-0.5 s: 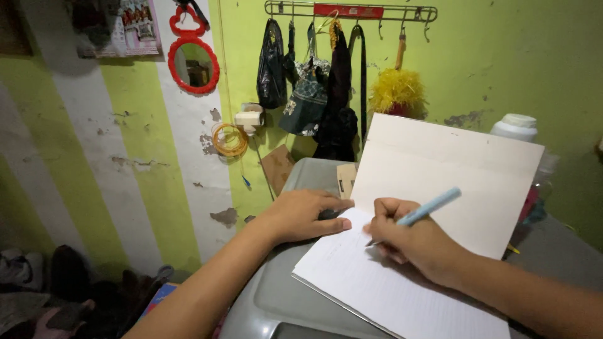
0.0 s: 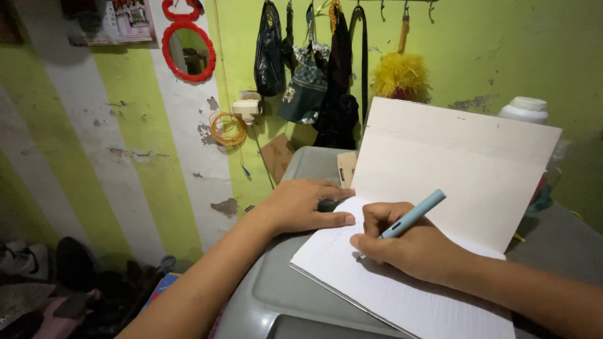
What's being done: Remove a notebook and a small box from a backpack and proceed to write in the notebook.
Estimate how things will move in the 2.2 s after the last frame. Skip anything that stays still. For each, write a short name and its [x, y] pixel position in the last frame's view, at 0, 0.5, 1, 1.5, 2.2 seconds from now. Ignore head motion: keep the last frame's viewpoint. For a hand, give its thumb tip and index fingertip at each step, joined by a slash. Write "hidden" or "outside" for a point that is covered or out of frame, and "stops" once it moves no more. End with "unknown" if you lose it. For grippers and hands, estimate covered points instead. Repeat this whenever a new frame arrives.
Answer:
light blue pen: [403, 224] [400, 220] [403, 219] [402, 219] [407, 210]
right hand: [351, 241]/[381, 249] [358, 243]/[383, 246] [359, 239]/[387, 243] [366, 241]/[392, 242] [357, 224]/[391, 241]

